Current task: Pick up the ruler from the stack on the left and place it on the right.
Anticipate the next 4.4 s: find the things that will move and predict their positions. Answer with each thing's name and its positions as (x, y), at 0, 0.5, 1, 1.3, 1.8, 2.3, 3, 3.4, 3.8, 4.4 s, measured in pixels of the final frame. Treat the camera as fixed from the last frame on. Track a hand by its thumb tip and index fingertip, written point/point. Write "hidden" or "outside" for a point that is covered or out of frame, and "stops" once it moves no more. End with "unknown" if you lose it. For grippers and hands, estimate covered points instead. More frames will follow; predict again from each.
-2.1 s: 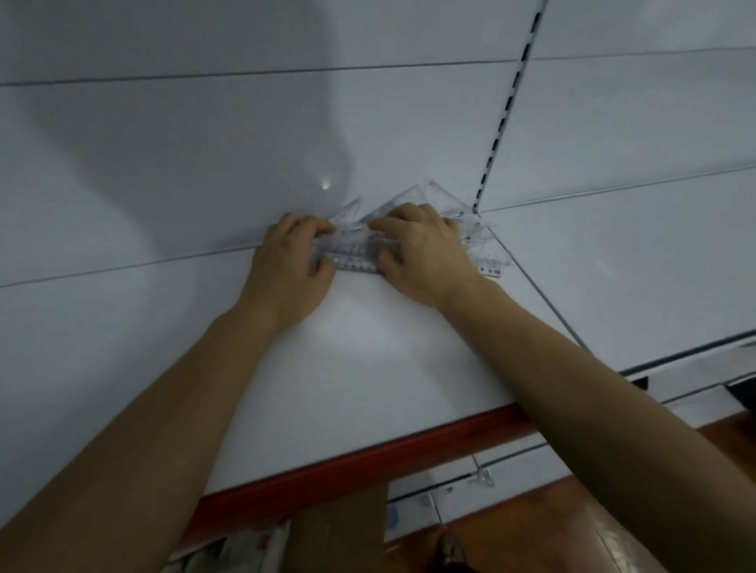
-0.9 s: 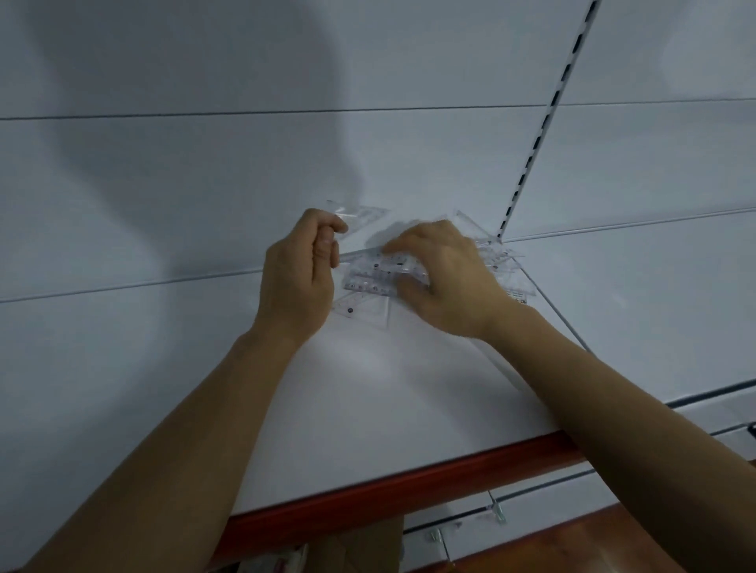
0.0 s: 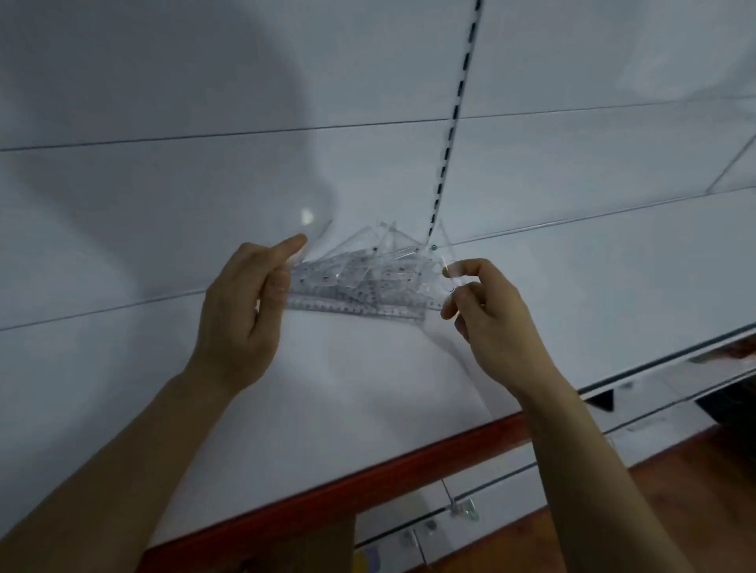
clear plastic set square: (310, 246) (636, 296) outside outside outside (731, 198) hidden hidden hidden hidden
clear plastic set square: (442, 262) (654, 304) outside outside (716, 214) (678, 209) stops
left hand: (279, 266)/(297, 237) (614, 318)/(619, 284) outside outside outside (728, 191)/(711, 188) (718, 223)/(644, 210) (600, 270)/(523, 251) (453, 305)/(409, 280) (380, 271)/(381, 254)
right hand: (464, 289)/(446, 280) (743, 307)/(746, 312) outside outside outside outside (754, 210)/(721, 191) (675, 246)/(633, 215) (517, 300)/(486, 263) (450, 271)/(418, 258)

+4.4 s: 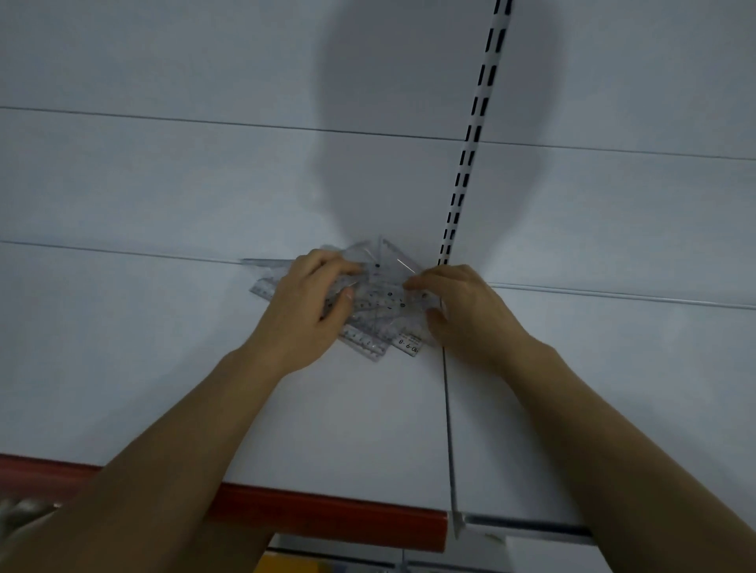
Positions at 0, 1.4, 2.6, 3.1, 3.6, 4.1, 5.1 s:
clear set square with small logo: hidden (378, 295) outside outside outside outside hidden
narrow clear set square: hidden (419, 271) outside outside outside outside hidden
left hand: (347, 288)/(361, 271) (356, 290)/(357, 301) (653, 338)/(727, 317) outside outside outside (520, 333)/(493, 294)
right hand: (442, 312)/(410, 287) (438, 294)/(447, 252) outside outside outside outside (646, 346)/(612, 286)

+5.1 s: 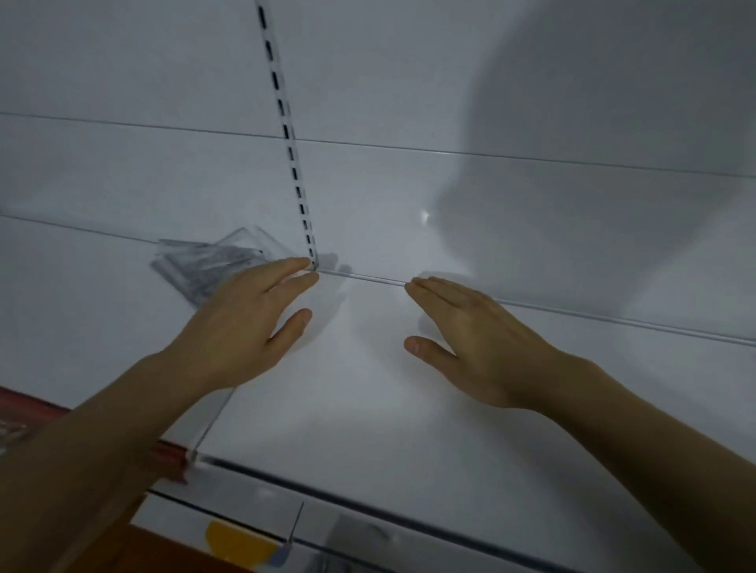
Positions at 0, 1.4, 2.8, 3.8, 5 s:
clear triangular ruler: hidden hidden (163, 218) (414, 360) outside
clear set square with black numbers: hidden hidden hidden (548, 345) outside
left hand: (307, 312)/(311, 278) (142, 248)/(172, 229) (115, 221)/(140, 202) (336, 316)/(398, 318) outside
right hand: (410, 334)/(411, 278) (190, 267)/(195, 261) (198, 252)/(198, 246) (578, 393)/(563, 421) outside

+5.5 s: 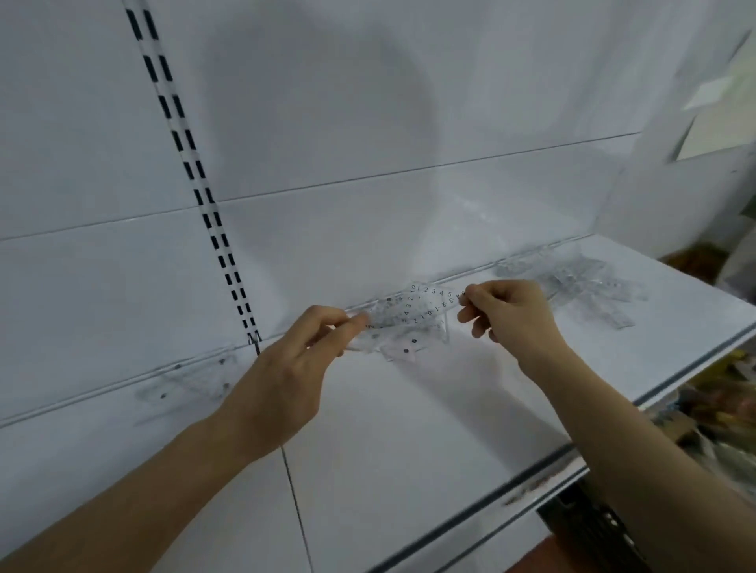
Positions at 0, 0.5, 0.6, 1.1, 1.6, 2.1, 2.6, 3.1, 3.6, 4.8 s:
clear triangular ruler: (376, 334) (386, 304) (392, 302) (395, 320) hidden hidden hidden hidden hidden hidden
clear set square with black numbers: (433, 299) (407, 307) (409, 307) (406, 310) hidden hidden hidden hidden hidden hidden
left hand: (314, 351)/(361, 316) (361, 319)/(378, 300) (374, 316)/(388, 296) (365, 357)/(330, 336) (242, 408)/(214, 368) unknown
right hand: (473, 291)/(463, 308) (428, 292)/(429, 314) (420, 305)/(429, 328) (424, 287)/(461, 311) (320, 361)/(323, 343) outside unknown

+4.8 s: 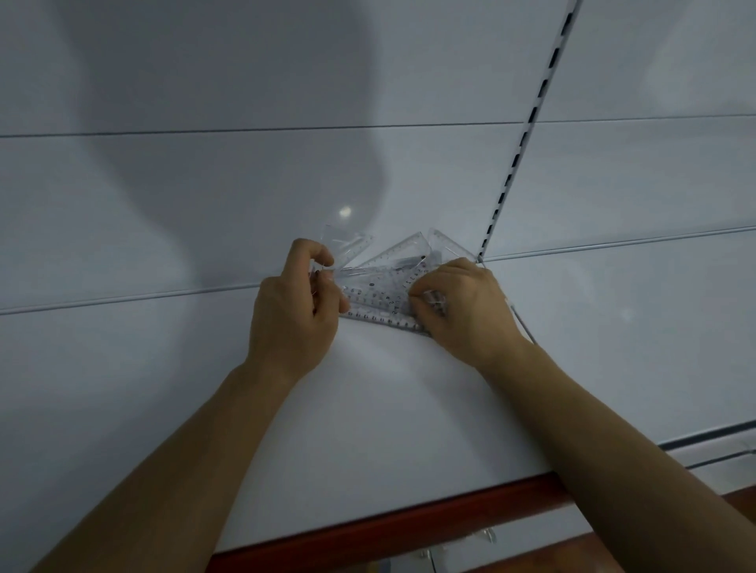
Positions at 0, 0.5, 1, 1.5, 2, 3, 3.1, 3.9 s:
small clear set square: (344, 248) (353, 254) (364, 268) (427, 292) outside outside outside outside
long clear set square: hidden hidden hidden (556, 276) outside outside outside outside
left hand: (323, 269)/(332, 263) (331, 277)/(338, 272) (348, 292)/(353, 291) (407, 321)/(401, 323) outside outside outside outside
right hand: (421, 300)/(417, 303) (403, 311)/(403, 289) (425, 319)/(417, 305) (576, 280)/(548, 269) outside outside outside outside

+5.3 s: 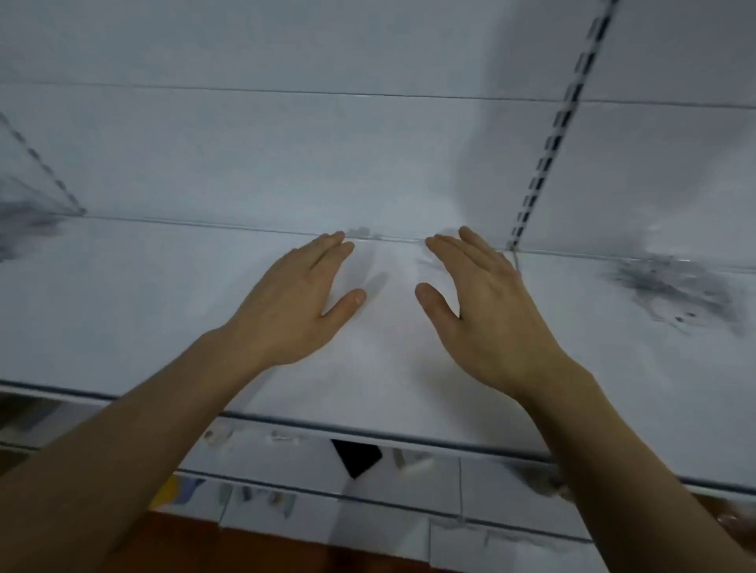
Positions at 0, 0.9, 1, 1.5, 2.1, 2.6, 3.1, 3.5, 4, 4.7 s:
bunch of small clear set squares: hidden hidden hidden hidden (467, 267) (470, 264) (452, 217) (458, 233) (445, 231) (460, 258)
clear triangular ruler: hidden hidden hidden hidden hidden hidden (502, 261) (502, 261) (509, 253) (550, 235)
left hand: (363, 291)/(349, 241) outside (44, 315)/(68, 253) (431, 333)/(441, 269) (487, 285)/(471, 258) (470, 264)/(472, 260) (438, 224)/(443, 220) (455, 259)/(456, 234) (425, 247)/(430, 234) (434, 265)/(447, 258)
right hand: (425, 284)/(434, 240) (47, 330)/(94, 276) (119, 335)/(167, 280) (509, 386)/(539, 337) (545, 303)/(533, 280) (547, 307)/(535, 284) (553, 307)/(540, 293) (488, 278)/(496, 247) (508, 284)/(522, 241) (536, 266)/(564, 238)

